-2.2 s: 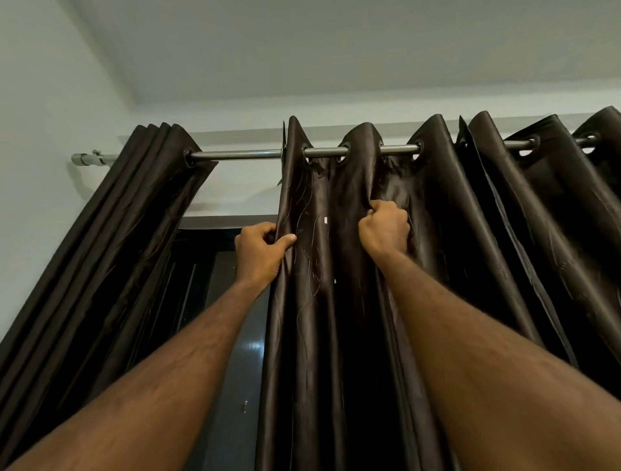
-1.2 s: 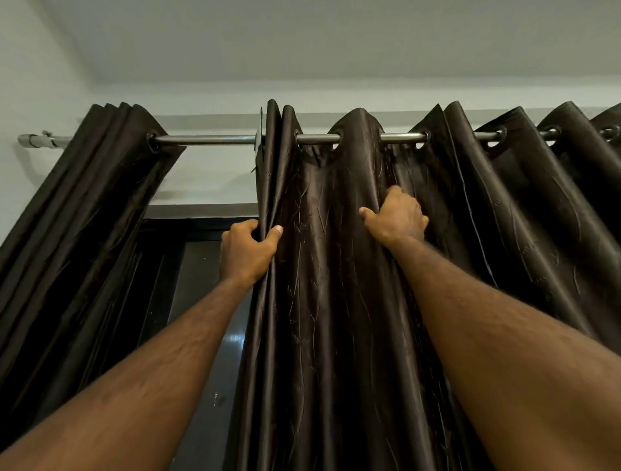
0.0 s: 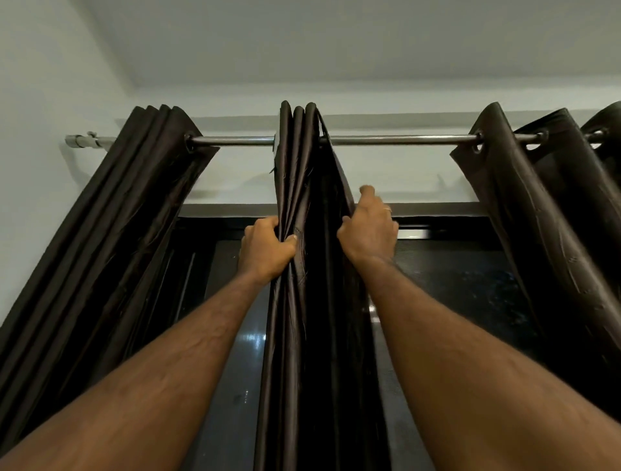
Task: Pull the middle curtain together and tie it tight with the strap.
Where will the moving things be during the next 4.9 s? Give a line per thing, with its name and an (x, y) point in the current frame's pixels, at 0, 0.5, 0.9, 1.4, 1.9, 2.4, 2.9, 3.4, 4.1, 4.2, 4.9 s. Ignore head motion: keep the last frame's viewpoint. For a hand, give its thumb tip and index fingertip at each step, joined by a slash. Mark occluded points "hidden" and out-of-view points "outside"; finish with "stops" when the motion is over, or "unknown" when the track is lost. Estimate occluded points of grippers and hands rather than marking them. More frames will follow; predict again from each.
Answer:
dark brown curtain panel: (315, 296) (244, 321) outside outside outside outside outside outside outside outside outside
left hand: (296, 236)/(293, 234) (248, 246)/(249, 232) (225, 338)/(241, 355) outside outside outside outside outside outside outside outside
right hand: (349, 221)/(361, 198) (252, 214)/(250, 224) (254, 337)/(253, 316) outside outside outside outside outside outside outside outside

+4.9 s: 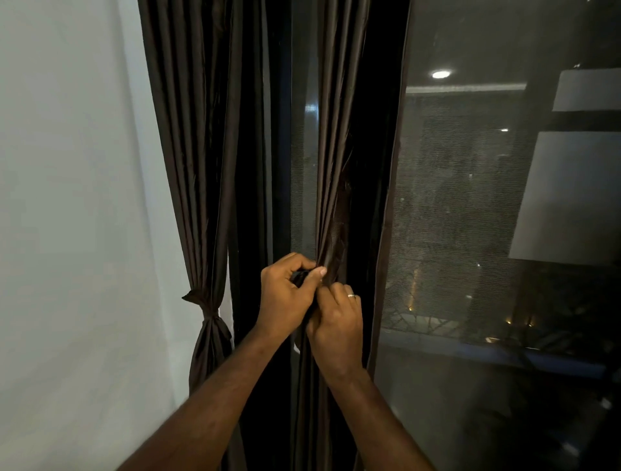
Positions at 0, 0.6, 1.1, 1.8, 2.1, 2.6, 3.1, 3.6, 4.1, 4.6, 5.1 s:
dark brown curtain panel: (349, 228) (349, 227) (350, 226) (347, 226) (343, 228) (332, 229) (337, 231) (331, 230) (331, 228) (339, 231) (336, 231)
left hand: (322, 267)/(318, 274) (296, 258)/(293, 269) (316, 263)/(313, 275) (325, 266)/(325, 275) (324, 266)/(322, 279) (304, 265)/(304, 274) (304, 262)/(301, 272) (310, 264)/(310, 274) (313, 265)/(308, 276) (311, 267)/(307, 277) (315, 268)/(313, 280)
right hand: (318, 297)/(315, 283) (400, 297)/(408, 287) (356, 292)/(372, 289) (335, 296)/(332, 285) (326, 294)/(321, 286) (357, 276)/(373, 263) (363, 282)/(364, 281) (316, 290)/(308, 287) (327, 297)/(323, 284) (363, 283)/(369, 281) (324, 304)/(321, 278)

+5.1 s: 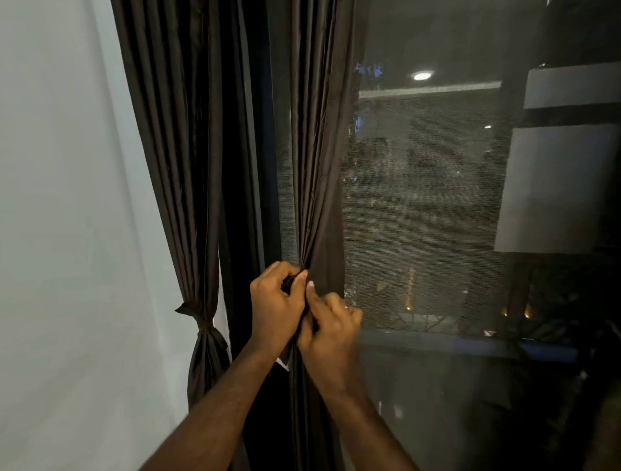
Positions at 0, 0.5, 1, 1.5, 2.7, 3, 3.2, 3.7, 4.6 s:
dark brown curtain panel: (319, 233) (316, 233) (320, 235) (313, 236) (312, 230) (304, 233) (299, 232) (298, 229) (292, 225)
left hand: (301, 271)/(299, 283) (297, 273)/(295, 284) (293, 273)/(292, 284) (296, 271)/(299, 281) (293, 270)/(292, 281) (293, 273)/(297, 280) (286, 273)/(287, 268) (283, 269)/(288, 285) (290, 277)/(271, 285)
right hand: (311, 306)/(307, 281) (300, 318)/(284, 308) (349, 278)/(355, 274) (306, 299)/(303, 280) (332, 287)/(334, 282) (299, 299)/(297, 286) (299, 299)/(294, 285) (297, 298)/(290, 285) (299, 301)/(284, 294)

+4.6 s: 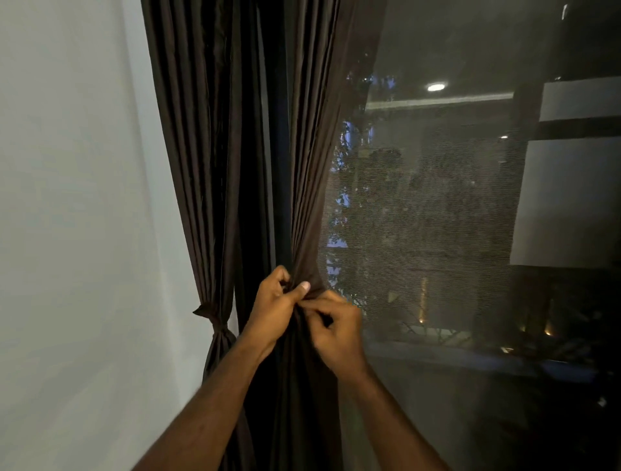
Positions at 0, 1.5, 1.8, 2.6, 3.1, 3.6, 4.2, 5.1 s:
dark brown curtain panel: (308, 233) (312, 232) (314, 234) (322, 231) (316, 224) (319, 233) (302, 234) (314, 228)
brown strap with white ends: hidden (300, 297) (303, 296) (322, 275) (313, 267) (316, 283) (299, 280) (295, 264)
left hand: (304, 283)/(286, 290) (287, 280)/(305, 275) (298, 279)/(316, 272) (322, 290)/(318, 296) (307, 273)/(312, 296) (322, 302)/(313, 284) (299, 266)/(294, 285) (272, 221)/(279, 234)
right hand: (312, 307)/(298, 300) (311, 273)/(301, 279) (305, 280)/(291, 288) (324, 275)/(322, 258) (317, 290)/(313, 264) (324, 287)/(321, 286) (303, 286)/(311, 294) (308, 280)/(325, 304)

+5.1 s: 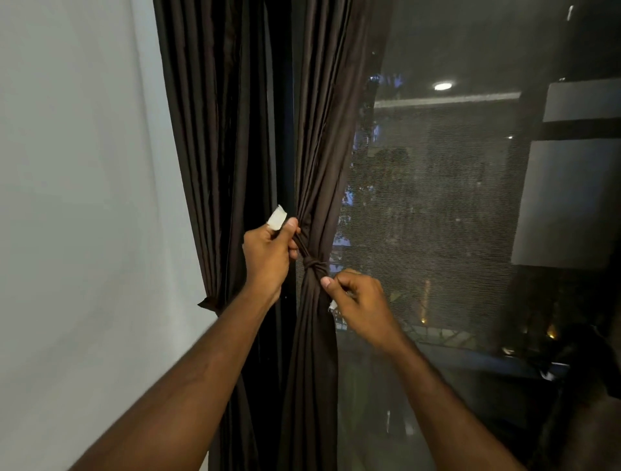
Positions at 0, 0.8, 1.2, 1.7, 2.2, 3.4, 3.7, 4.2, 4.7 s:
brown strap with white ends: (312, 262) (325, 268) (351, 265) (370, 251) stops
left hand: (292, 221)/(298, 233) (302, 221)/(300, 243) (361, 271)/(336, 294) (473, 224)/(444, 244) outside outside outside outside outside
right hand: (325, 277)/(342, 301) (337, 293)/(352, 317) (371, 284)/(378, 291) (535, 250)/(528, 249) outside outside outside outside outside

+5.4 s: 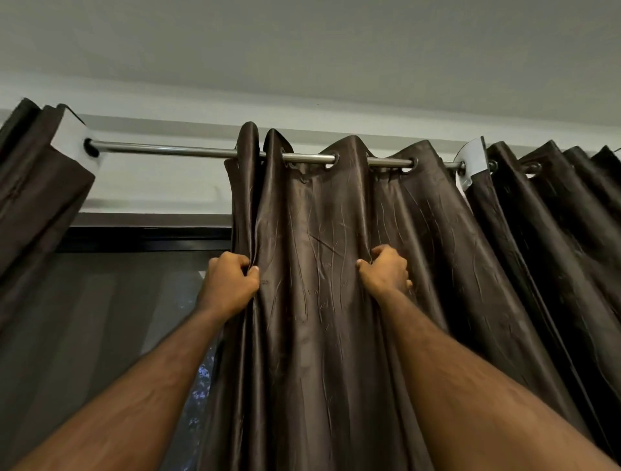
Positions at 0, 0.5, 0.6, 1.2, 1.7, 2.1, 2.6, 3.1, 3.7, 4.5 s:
dark brown curtain panel: (349, 301) (267, 314) (253, 315) (268, 319) (176, 323) (158, 407) outside outside outside outside
left hand: (255, 266)/(247, 287) (238, 268)/(235, 287) (232, 268)/(224, 286) (240, 277)/(236, 282) (187, 280)/(182, 292) (173, 313)/(167, 305) outside outside outside unknown
right hand: (358, 259)/(374, 251) (238, 254)/(232, 258) (233, 251)/(229, 251) (296, 257)/(318, 233) (179, 252)/(173, 254) (195, 335)/(215, 299) outside outside outside outside

